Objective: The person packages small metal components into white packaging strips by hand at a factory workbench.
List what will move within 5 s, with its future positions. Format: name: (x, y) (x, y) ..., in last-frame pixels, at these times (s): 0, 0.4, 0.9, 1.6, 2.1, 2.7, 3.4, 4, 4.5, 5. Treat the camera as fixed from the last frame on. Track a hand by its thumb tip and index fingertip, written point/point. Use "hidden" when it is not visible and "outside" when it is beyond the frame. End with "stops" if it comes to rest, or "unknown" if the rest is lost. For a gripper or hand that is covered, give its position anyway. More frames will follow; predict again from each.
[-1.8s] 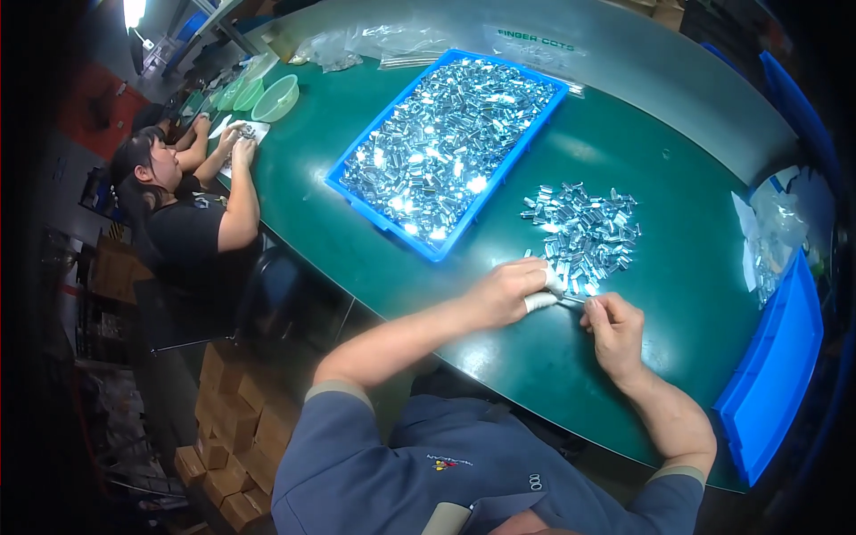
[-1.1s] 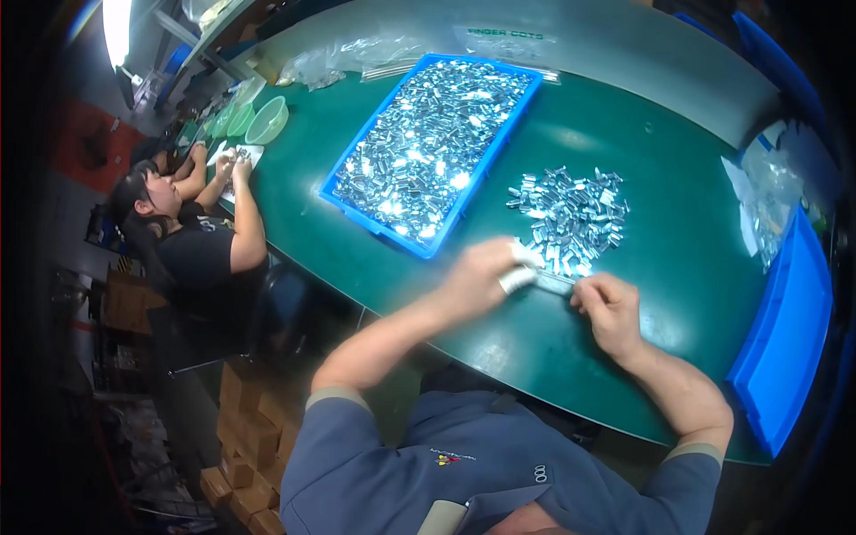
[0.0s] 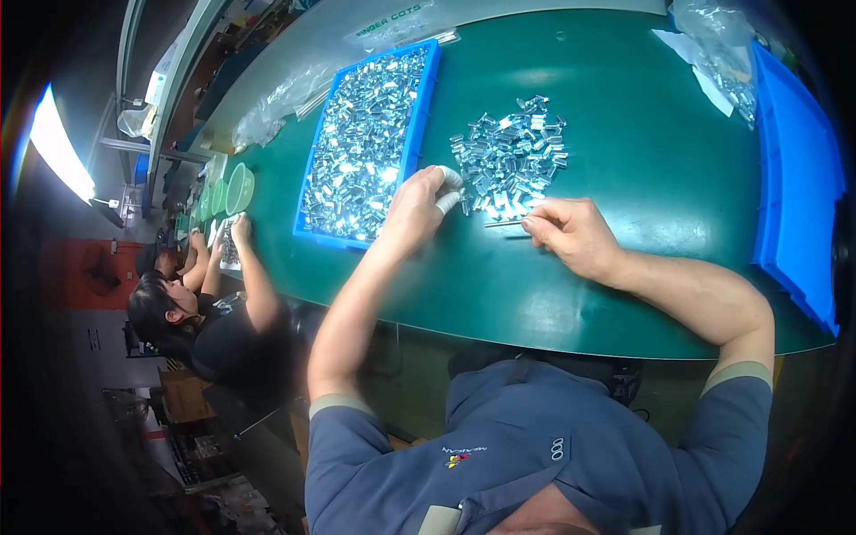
thin metal rod: (506, 223) (507, 222) (520, 220) (517, 226) (511, 225) (508, 230) (519, 234) (513, 226) (511, 235) (518, 217)
small metal sleeve: (465, 207) (456, 209) (502, 224) (484, 233) hidden hidden hidden hidden hidden hidden
small metal sleeve: hidden hidden hidden hidden (466, 213) (476, 229) (509, 236) hidden hidden hidden
small metal sleeve: hidden hidden hidden hidden hidden hidden hidden hidden (455, 175) (486, 221)
left hand: (454, 196)/(454, 185) (454, 217)/(451, 205) (495, 229)/(490, 212) (481, 241)/(478, 228) (393, 213)/(384, 198) (469, 234)/(464, 222) (505, 242)/(502, 230) (430, 149)/(434, 128) (449, 184)/(451, 171) (484, 232)/(491, 194)
right hand: (526, 223)/(535, 236) (528, 223)/(532, 231) (540, 210)/(538, 222) (539, 221)/(540, 232) (534, 220)/(536, 229) (531, 227)/(532, 234) (532, 224)/(542, 246) (531, 219)/(540, 240) (529, 228)/(539, 247) (538, 212)/(536, 219)

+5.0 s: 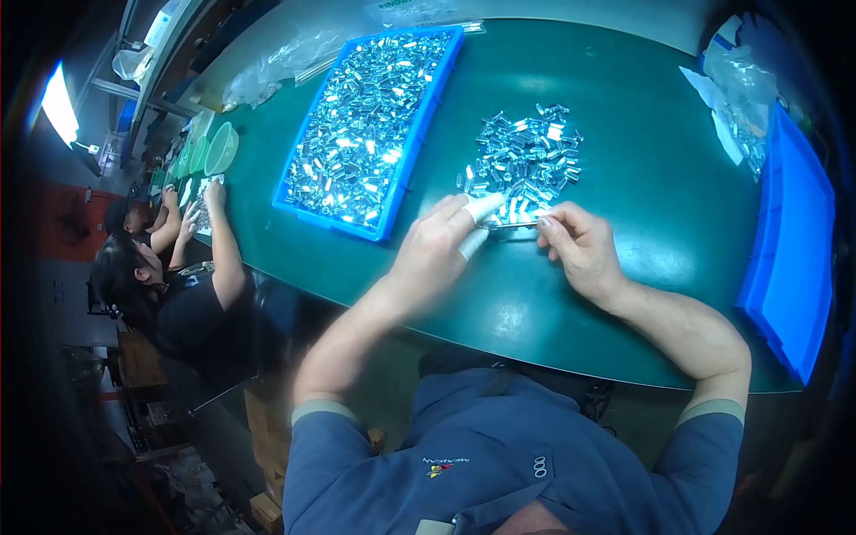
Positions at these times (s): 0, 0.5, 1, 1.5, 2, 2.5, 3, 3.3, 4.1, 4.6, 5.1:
small metal sleeve: (488, 223) (513, 233) (509, 231) (519, 232) (522, 233) hidden hidden hidden hidden hidden hidden
small metal sleeve: hidden hidden hidden hidden hidden hidden (455, 194) (453, 196) (506, 232) (508, 223) hidden
left hand: (483, 234)/(499, 197) (494, 236)/(523, 205) (514, 243)/(521, 212) (521, 241)/(518, 230) (520, 240)/(516, 226) (337, 107)/(330, 102) (447, 206)/(456, 185) (448, 208)/(448, 194) (507, 241)/(506, 226) (497, 229)/(497, 217) (379, 104)/(375, 92)
right hand: (542, 223)/(537, 230) (540, 227)/(544, 253) (549, 217)/(544, 228) (549, 220)/(549, 244) (544, 225)/(542, 246) (540, 224)/(538, 243) (536, 226)/(534, 243) (534, 228)/(531, 240) (538, 221)/(534, 245) stops

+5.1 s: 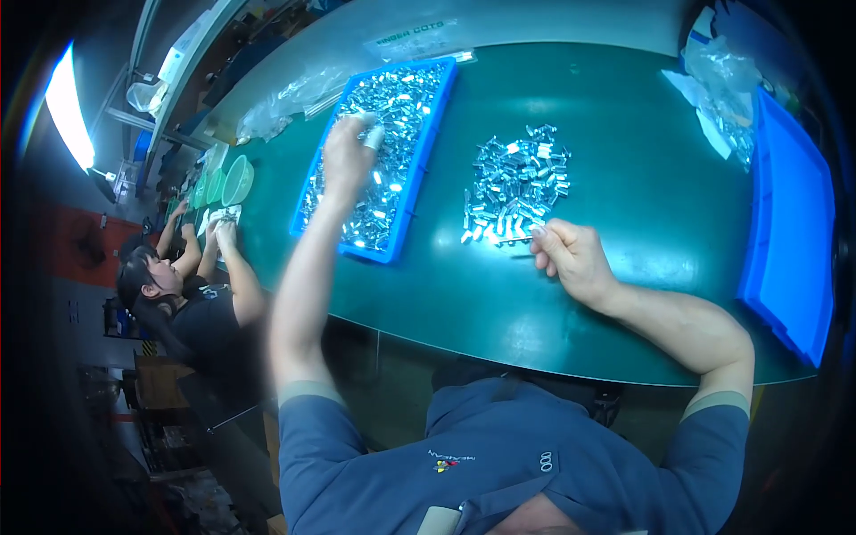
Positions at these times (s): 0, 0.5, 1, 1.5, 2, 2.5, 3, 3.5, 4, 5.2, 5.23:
thin metal rod: (516, 239) (514, 237) (514, 238) (520, 242) (515, 236) (508, 246) (506, 261) (517, 259) (515, 240) (505, 243) (507, 243)
small metal sleeve: hidden (463, 211) (500, 239) (514, 242) hidden hidden hidden hidden hidden hidden hidden
small metal sleeve: hidden hidden hidden hidden (465, 248) (467, 253) (496, 266) (515, 263) hidden hidden hidden
left hand: (383, 135)/(378, 124) (452, 216)/(452, 204) (493, 246)/(498, 234) (507, 245)/(507, 233) (376, 116)/(372, 106) (462, 261)/(460, 248) (490, 270)/(489, 257) (512, 266)/(506, 255) (412, 144)/(406, 137) (488, 251)/(486, 235) (488, 251)/(488, 236)
right hand: (536, 230)/(535, 255) (534, 231)/(532, 253) (531, 234)/(530, 250) (536, 233)/(537, 262) (536, 229)/(538, 256) (530, 240)/(534, 262) (523, 254)/(529, 271) (526, 248)/(533, 274) (536, 233)/(534, 258) (527, 241)/(529, 262) (527, 242)/(530, 261)

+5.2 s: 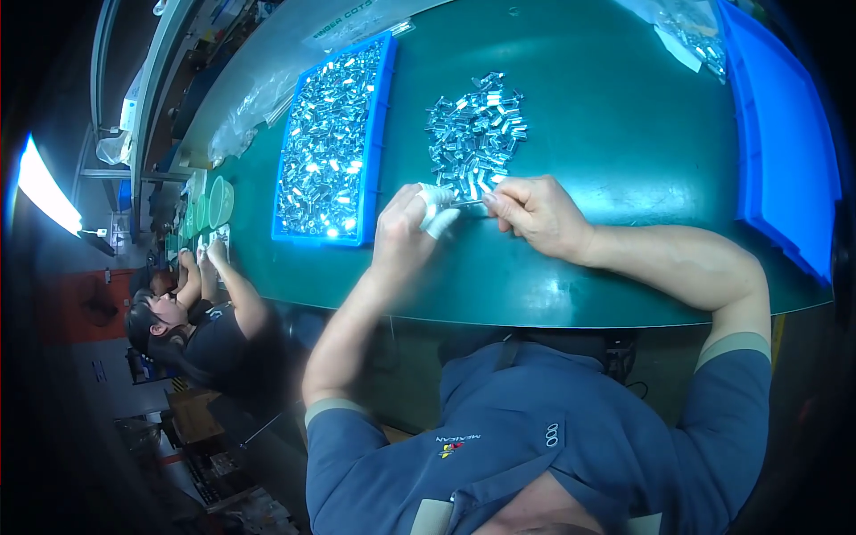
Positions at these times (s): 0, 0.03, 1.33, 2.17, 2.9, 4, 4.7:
thin metal rod: (467, 202) (468, 202) (473, 207) (469, 210) (476, 211) (489, 159) (474, 174)
small metal sleeve: hidden hidden hidden (431, 220) (464, 214) hidden hidden
left hand: (453, 214)/(447, 199) (454, 214)/(449, 199) (323, 121)/(317, 115) (435, 230)/(427, 211) (464, 222)/(456, 210) (422, 144)/(416, 133) (423, 146)/(425, 127)
right hand: (489, 195)/(498, 217) (488, 196)/(499, 216) (492, 197)/(500, 222) (489, 207)/(496, 223) (489, 202)/(502, 226) (511, 167)/(506, 188) (499, 177)/(498, 199)

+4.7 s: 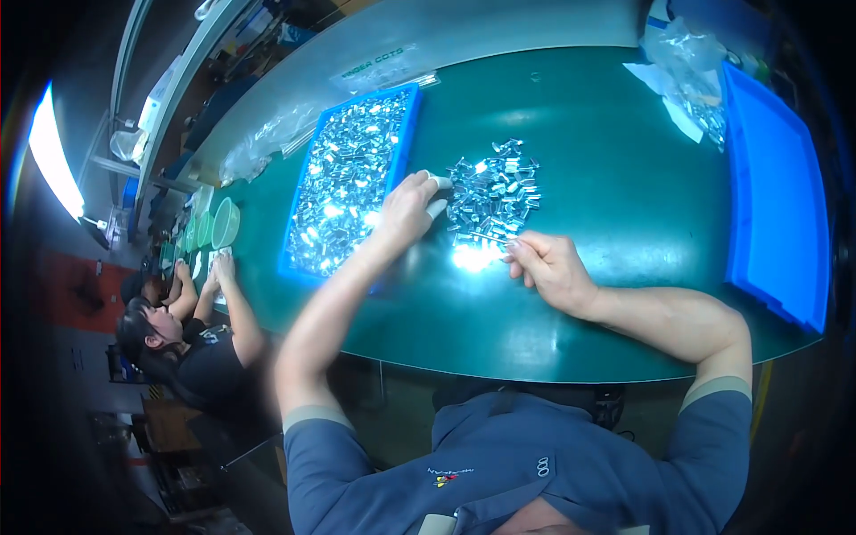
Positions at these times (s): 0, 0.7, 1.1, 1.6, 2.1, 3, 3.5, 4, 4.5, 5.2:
thin metal rod: (491, 238) (483, 243) (483, 249) (491, 262) (492, 249) (487, 262) (483, 249) (500, 261) (490, 257) (489, 257)
small metal sleeve: (448, 193) (452, 230) (462, 242) (488, 263) hidden hidden hidden hidden hidden hidden
small metal sleeve: hidden hidden hidden hidden hidden (435, 212) (459, 249) (497, 262) hidden hidden
left hand: (442, 203)/(445, 185) (446, 232)/(445, 217) (454, 246)/(453, 235) (485, 271)/(484, 254) (435, 237)/(430, 227) (437, 222)/(438, 204) (456, 255)/(457, 242) (487, 273)/(492, 260) (374, 192)/(373, 180) (443, 227)/(448, 208)
right hand: (513, 243)/(510, 262) (505, 251)/(505, 269) (503, 255)/(504, 270) (501, 257)/(504, 275) (512, 244)/(512, 270) (507, 255)/(507, 275) (509, 251)/(505, 260) (507, 258)/(511, 281) (512, 247)/(513, 272) (510, 252)/(508, 273)

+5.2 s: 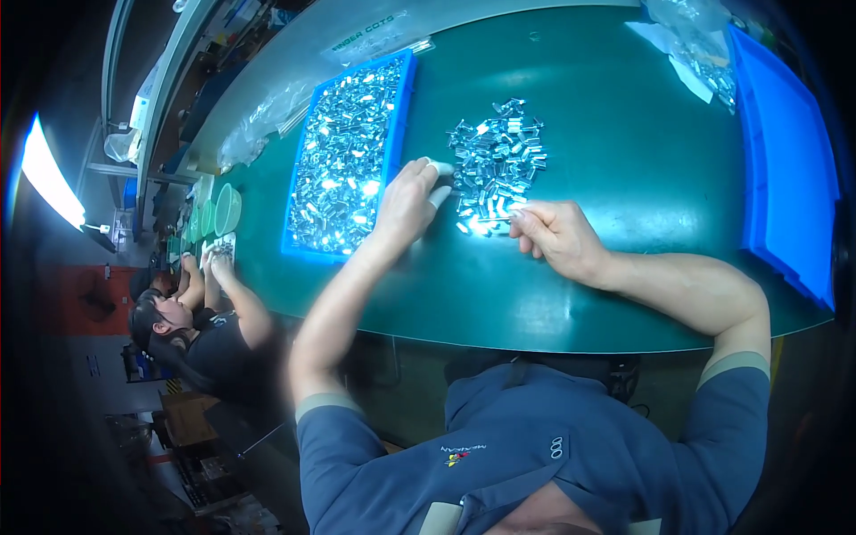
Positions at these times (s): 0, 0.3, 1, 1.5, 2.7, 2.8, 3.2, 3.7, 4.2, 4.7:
thin metal rod: (495, 221) (493, 217) (503, 219) (535, 234) (541, 250) (542, 251) (535, 250) (535, 226) (510, 225) (492, 231)
small metal sleeve: (452, 181) (451, 186) (486, 221) (520, 239) (526, 250) (526, 251) (520, 250) (490, 229) hidden hidden
left hand: (446, 193)/(450, 173) (445, 194)/(443, 180) (486, 233)/(484, 220) (520, 250)/(515, 229) (518, 265)/(510, 254) (517, 265)/(510, 254) (518, 261)/(509, 247) (487, 242)/(477, 226) (330, 124)/(322, 116) (449, 144)/(447, 133)
right hand: (516, 214)/(516, 237) (513, 216)/(514, 233) (519, 217)/(524, 236) (540, 222)/(543, 244) (543, 237)/(561, 257) (544, 235)/(563, 259) (537, 241)/(550, 250) (553, 210)/(562, 242) (527, 213)/(532, 239) (511, 220)/(520, 245)

